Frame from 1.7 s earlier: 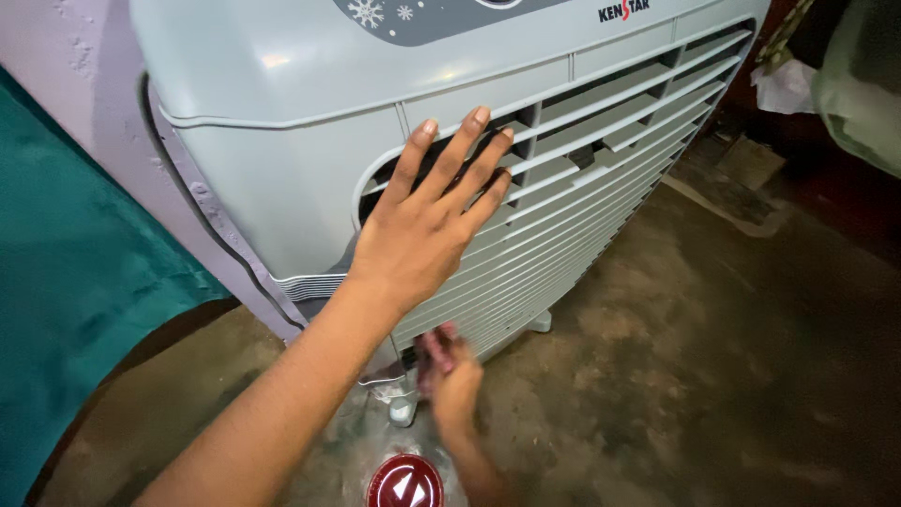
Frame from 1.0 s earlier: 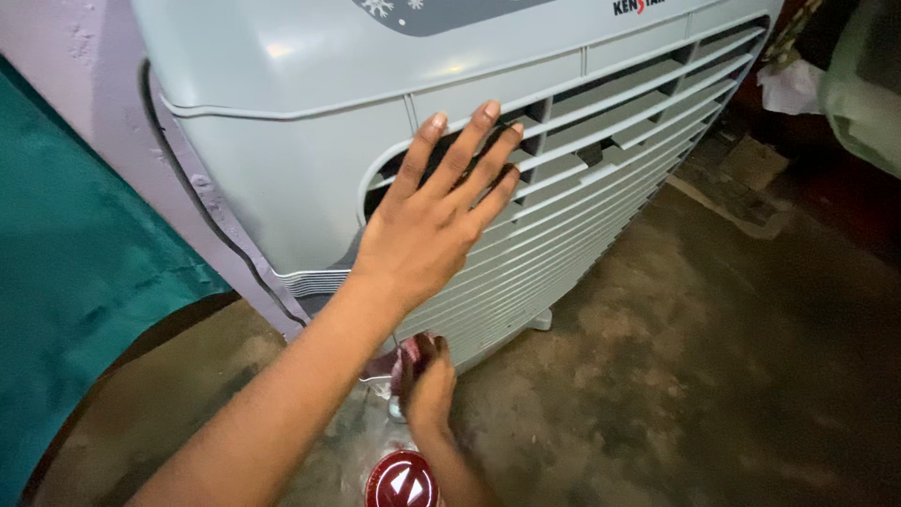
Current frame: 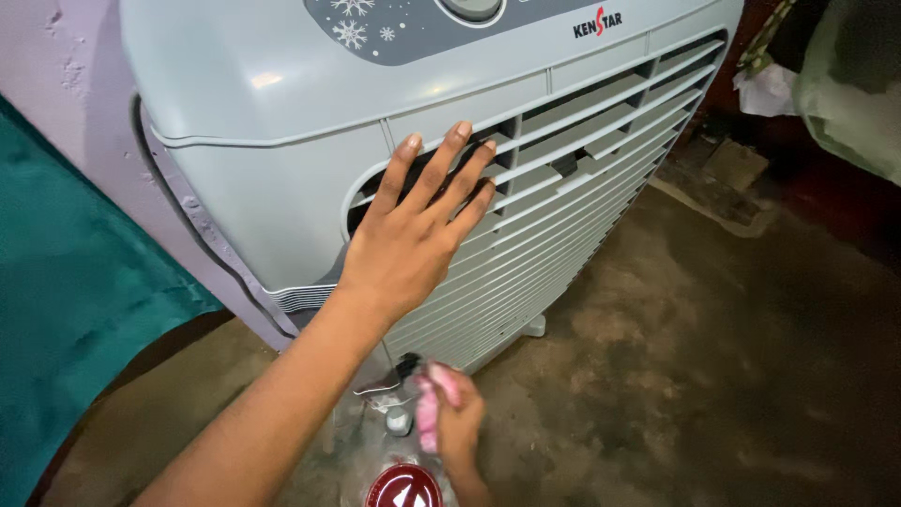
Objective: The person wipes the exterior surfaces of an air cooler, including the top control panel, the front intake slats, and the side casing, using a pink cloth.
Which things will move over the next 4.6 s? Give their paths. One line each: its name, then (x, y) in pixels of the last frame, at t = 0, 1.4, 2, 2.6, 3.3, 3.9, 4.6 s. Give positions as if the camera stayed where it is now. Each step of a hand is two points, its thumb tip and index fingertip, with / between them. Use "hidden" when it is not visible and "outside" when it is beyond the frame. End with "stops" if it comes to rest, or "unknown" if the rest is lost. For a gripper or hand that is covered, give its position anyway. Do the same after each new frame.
pink cloth: (432, 403) (433, 363) (486, 350) (441, 379) (457, 385) (410, 393) (413, 376)
right hand: (434, 378)/(427, 365) (438, 343)/(431, 342) (494, 345)/(491, 337) (447, 366)/(450, 350) (459, 365)/(458, 384) (408, 390)/(414, 372) (413, 399)/(414, 371)

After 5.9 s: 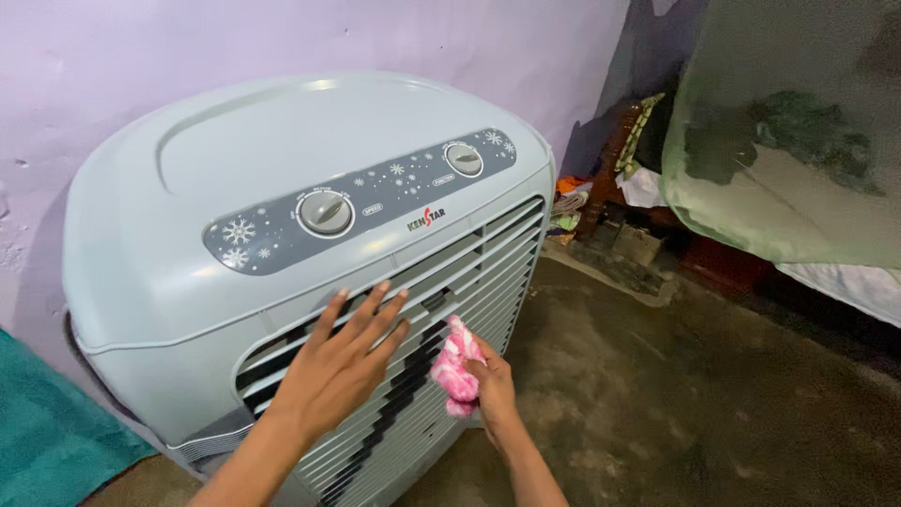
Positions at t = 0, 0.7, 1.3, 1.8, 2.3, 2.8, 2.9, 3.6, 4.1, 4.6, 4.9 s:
pink cloth: (456, 366) (485, 315) (486, 266) (438, 291) (445, 286) (455, 276) (476, 261) (458, 325) (448, 310) (434, 332) (442, 318)
left hand: (374, 360)/(398, 322) (422, 263)/(458, 237) (409, 262)/(445, 221) (424, 270)/(451, 231) (416, 261)/(447, 232) stops
right hand: (464, 363)/(459, 331) (492, 324)/(494, 287) (493, 274)/(494, 241) (442, 308)/(436, 283) (444, 294)/(442, 271) (465, 285)/(461, 270) (480, 273)/(480, 244) (473, 316)/(471, 300) (452, 283)/(451, 278) (448, 326)/(455, 295) (445, 308)/(453, 279)

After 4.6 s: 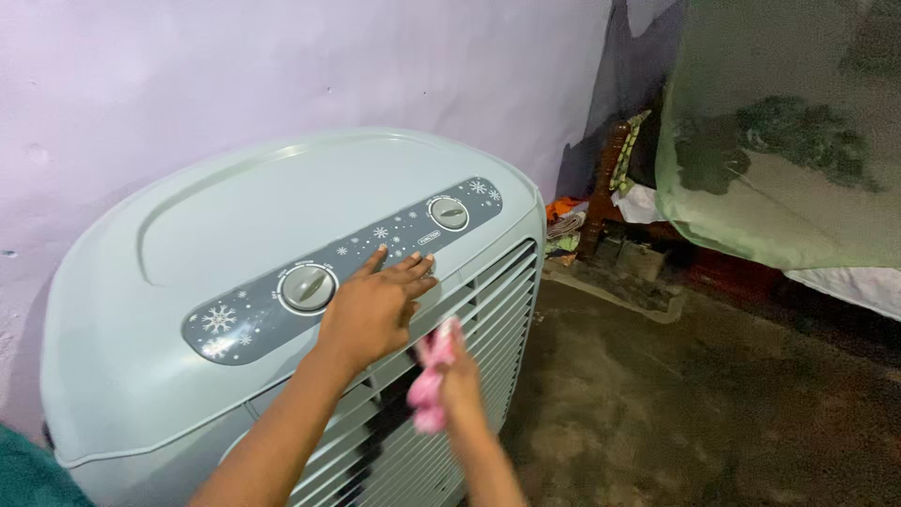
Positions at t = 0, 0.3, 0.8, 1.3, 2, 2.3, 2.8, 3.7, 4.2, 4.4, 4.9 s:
pink cloth: (431, 377) (438, 363) (415, 396) (479, 313) (448, 354) (452, 347) (459, 356) (485, 387) (440, 376) (450, 387) (458, 371)
right hand: (445, 370)/(450, 336) (440, 353)/(446, 320) (420, 392)/(409, 361) (488, 336)/(466, 303) (451, 382)/(437, 326) (456, 370)/(455, 319) (471, 357)/(461, 312) (497, 378)/(484, 345) (446, 398)/(431, 350) (459, 407)/(428, 364) (471, 394)/(447, 359)

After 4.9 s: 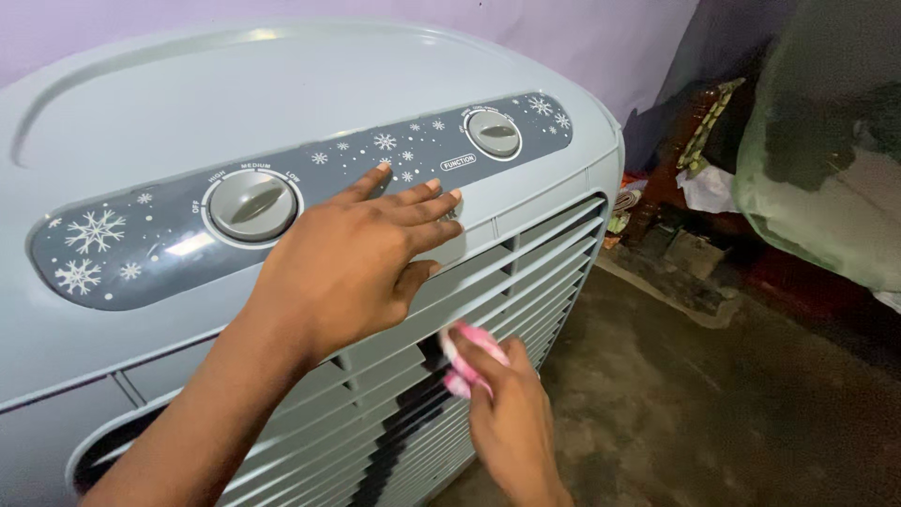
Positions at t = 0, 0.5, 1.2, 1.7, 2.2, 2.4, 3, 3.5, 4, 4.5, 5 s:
pink cloth: (472, 358) (473, 352) (447, 377) (450, 375) (468, 368) (505, 352) (528, 314) (498, 317) (504, 314) (494, 381) (464, 400)
right hand: (483, 390)/(460, 340) (479, 395)/(453, 327) (454, 424)/(439, 353) (457, 423)/(432, 356) (476, 403)/(457, 345) (534, 364)/(506, 313) (518, 304)/(544, 297) (468, 343)/(490, 297) (502, 349)/(500, 303) (505, 364)/(497, 325) (484, 393)/(476, 336)

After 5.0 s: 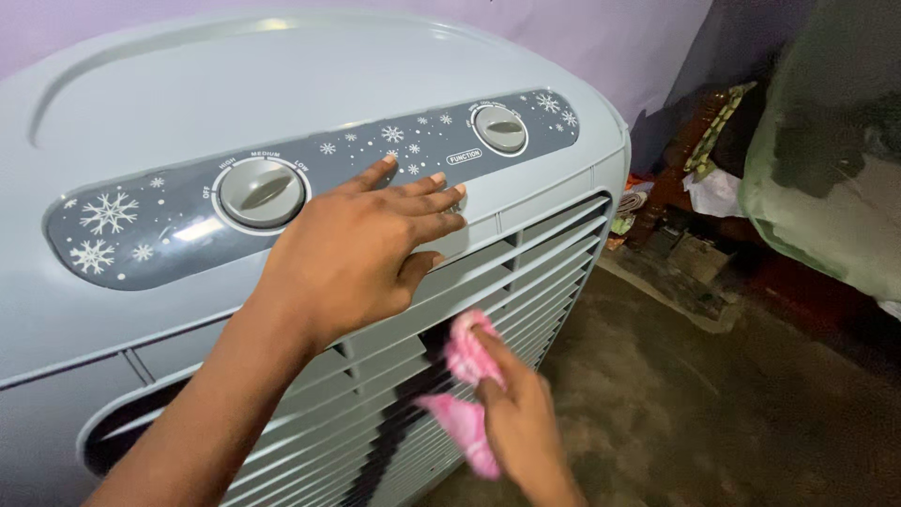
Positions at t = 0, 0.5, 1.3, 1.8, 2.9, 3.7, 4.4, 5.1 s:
pink cloth: (465, 387) (406, 372) (425, 393) (407, 429) (515, 320) (495, 338) (436, 379) (401, 402)
right hand: (485, 381)/(478, 326) (395, 429)/(408, 335) (444, 393)/(428, 351) (430, 426)/(400, 374) (508, 336)/(495, 313) (486, 359)/(481, 327) (434, 413)/(431, 358) (401, 426)/(390, 386)

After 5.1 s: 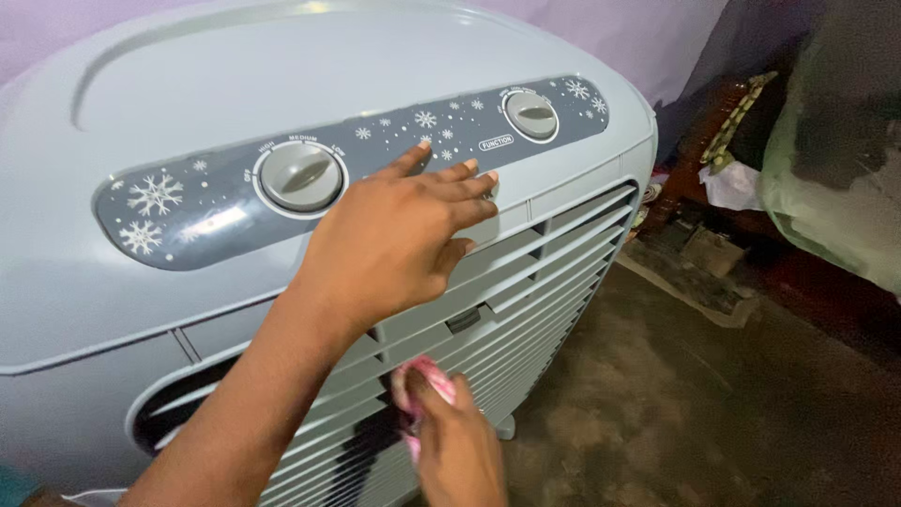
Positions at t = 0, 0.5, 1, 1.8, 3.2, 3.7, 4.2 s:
pink cloth: (420, 394) (409, 405) (465, 401) (494, 364) (460, 420) (489, 364) (480, 373)
right hand: (420, 418)/(409, 378) (429, 406)/(410, 413) (482, 418)/(459, 390) (510, 364)/(489, 344) (477, 394)/(470, 351) (492, 372)/(485, 337) (492, 380)/(483, 349)

